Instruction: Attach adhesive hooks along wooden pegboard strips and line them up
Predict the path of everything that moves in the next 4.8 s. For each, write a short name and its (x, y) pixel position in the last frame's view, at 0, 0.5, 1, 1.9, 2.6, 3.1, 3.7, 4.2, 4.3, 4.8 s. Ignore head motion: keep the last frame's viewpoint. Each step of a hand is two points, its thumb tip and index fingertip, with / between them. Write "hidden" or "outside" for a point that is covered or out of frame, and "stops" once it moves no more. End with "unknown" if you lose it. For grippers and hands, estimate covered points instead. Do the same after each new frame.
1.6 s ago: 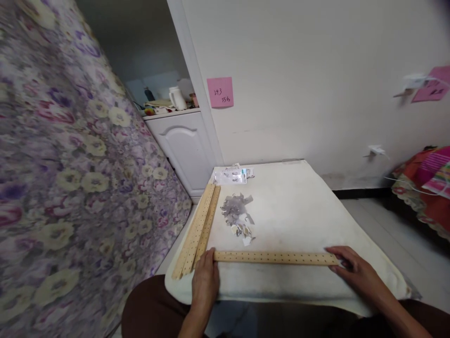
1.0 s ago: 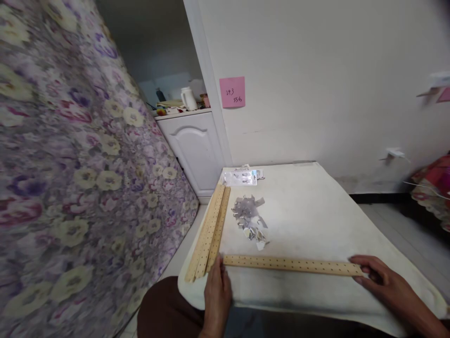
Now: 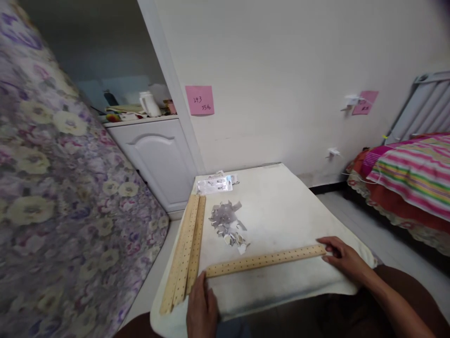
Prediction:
white adhesive hook: (242, 249) (242, 249) (242, 249) (244, 251) (226, 285) (228, 291) (215, 277) stops
left hand: (209, 291)/(204, 274) (208, 296)/(201, 278) (209, 303)/(206, 282) (214, 306)/(213, 290) (223, 293)/(229, 302) (224, 295)/(230, 308) (208, 297)/(214, 304) (212, 295)/(213, 291) (212, 295)/(213, 289) (212, 291)/(212, 282)
right hand: (325, 256)/(318, 242) (325, 258)/(320, 246) (298, 243)/(295, 240) (251, 255)/(251, 256) (234, 302)/(234, 301) (228, 284)/(228, 284) (218, 268)/(214, 271) stops

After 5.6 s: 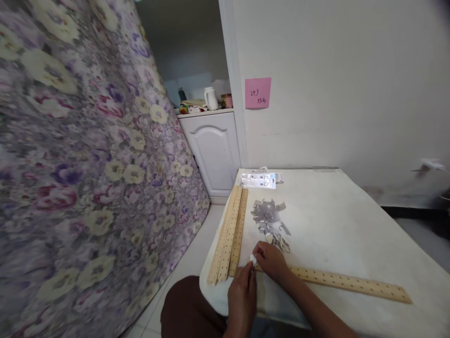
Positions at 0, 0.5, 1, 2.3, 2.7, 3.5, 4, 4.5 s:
left hand: (254, 273)/(255, 263) (254, 273)/(256, 264) (253, 276)/(255, 263) (253, 275)/(252, 264) (252, 274)/(253, 270) (252, 274)/(255, 274) stops

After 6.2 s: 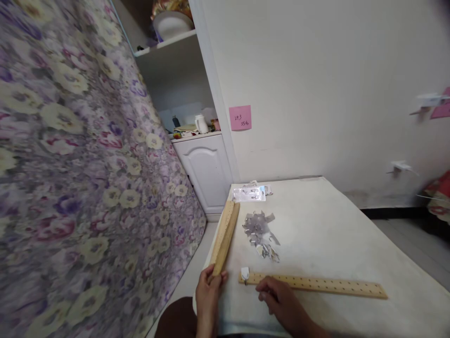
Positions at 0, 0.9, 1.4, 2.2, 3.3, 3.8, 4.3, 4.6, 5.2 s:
white adhesive hook: (274, 256) (274, 256) (274, 253) (273, 265) (270, 285) (264, 275) stops
right hand: (264, 297)/(259, 296) (270, 294)/(265, 294) (279, 256)/(278, 255) (278, 265)/(280, 268) (272, 283)/(270, 280) (268, 271)/(268, 271) (267, 270)/(266, 269) (269, 270)/(267, 270) (271, 271)/(270, 272)

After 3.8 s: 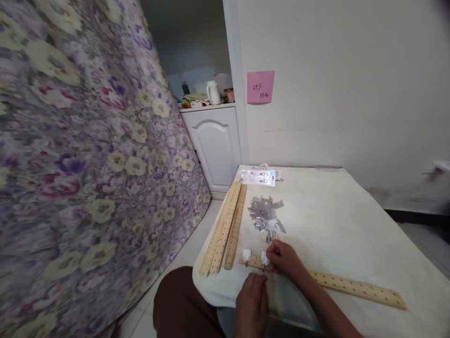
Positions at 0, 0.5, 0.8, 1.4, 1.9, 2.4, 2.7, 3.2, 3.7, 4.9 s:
left hand: (265, 287)/(270, 283) (263, 288)/(268, 278) (263, 289)/(268, 278) (264, 292)/(270, 276) (264, 289)/(269, 275) (263, 285)/(267, 269) (262, 282)/(267, 267) (262, 282)/(268, 267) (260, 282)/(267, 262) (258, 280)/(267, 262)

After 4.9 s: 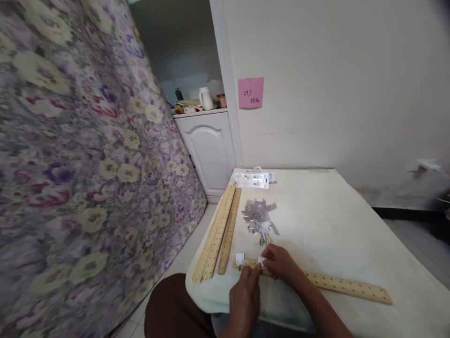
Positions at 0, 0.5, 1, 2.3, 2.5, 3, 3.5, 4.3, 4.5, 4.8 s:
left hand: (252, 285)/(261, 266) (252, 286)/(261, 267) (252, 284)/(259, 266) (241, 264)/(245, 260) (241, 264)/(244, 259) (241, 263)/(244, 260) (240, 264)/(243, 261) (246, 284)/(246, 274) (257, 291)/(260, 286) (257, 289)/(262, 288)
right hand: (266, 264)/(265, 260) (265, 266)/(264, 260) (265, 262)/(265, 256) (267, 260)/(267, 257) (267, 260)/(267, 257) (267, 260)/(267, 258) (266, 260)/(267, 258) (274, 259)/(272, 259) (290, 260)/(286, 256) (280, 250)/(275, 242)

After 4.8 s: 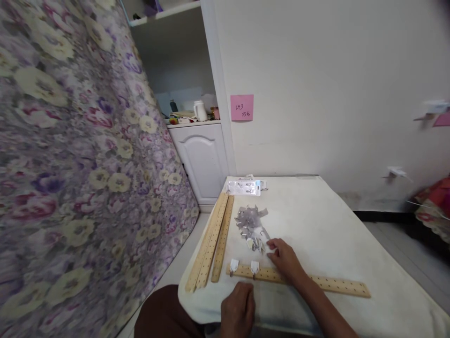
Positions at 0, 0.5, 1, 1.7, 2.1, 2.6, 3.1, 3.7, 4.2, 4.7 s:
white adhesive hook: (260, 246) (262, 245) (277, 250) (279, 283) (280, 290) (276, 291) (290, 281) (279, 271) stops
left hand: (251, 293)/(256, 293) (251, 293)/(255, 294) (251, 293)/(256, 295) (282, 296)/(283, 298) (281, 295)/(277, 306) (282, 296)/(276, 306) (285, 303)/(281, 314) (279, 309)/(283, 316) (276, 304)/(282, 303) (275, 301)/(280, 292)
right hand: (272, 254)/(268, 246) (269, 249)/(267, 243) (279, 250)/(276, 245) (280, 282)/(279, 276) (281, 294)/(279, 288) (280, 293)/(280, 295) (292, 277)/(289, 278) (281, 264)/(275, 266) stops

